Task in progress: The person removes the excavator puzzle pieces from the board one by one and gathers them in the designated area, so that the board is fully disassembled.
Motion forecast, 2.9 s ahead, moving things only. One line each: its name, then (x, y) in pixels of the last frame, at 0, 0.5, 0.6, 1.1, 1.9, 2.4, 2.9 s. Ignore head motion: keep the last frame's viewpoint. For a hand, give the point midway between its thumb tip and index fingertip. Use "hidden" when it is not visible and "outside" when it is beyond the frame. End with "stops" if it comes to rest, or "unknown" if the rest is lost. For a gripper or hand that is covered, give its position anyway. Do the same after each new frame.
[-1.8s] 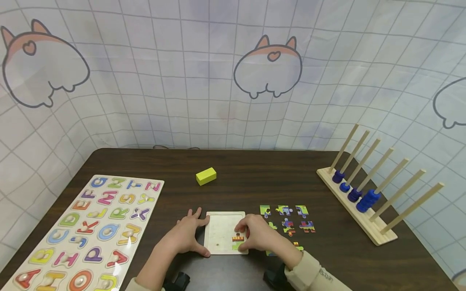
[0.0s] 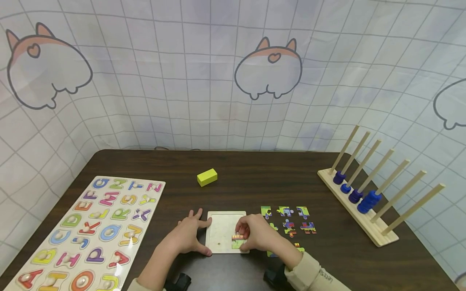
green and orange jigsaw piece: (238, 241) (238, 241) (238, 241) (246, 241) (275, 237) (296, 240) (310, 243)
right hand: (238, 238) (238, 239) (238, 238) (247, 237) (274, 235) (292, 237) (305, 238)

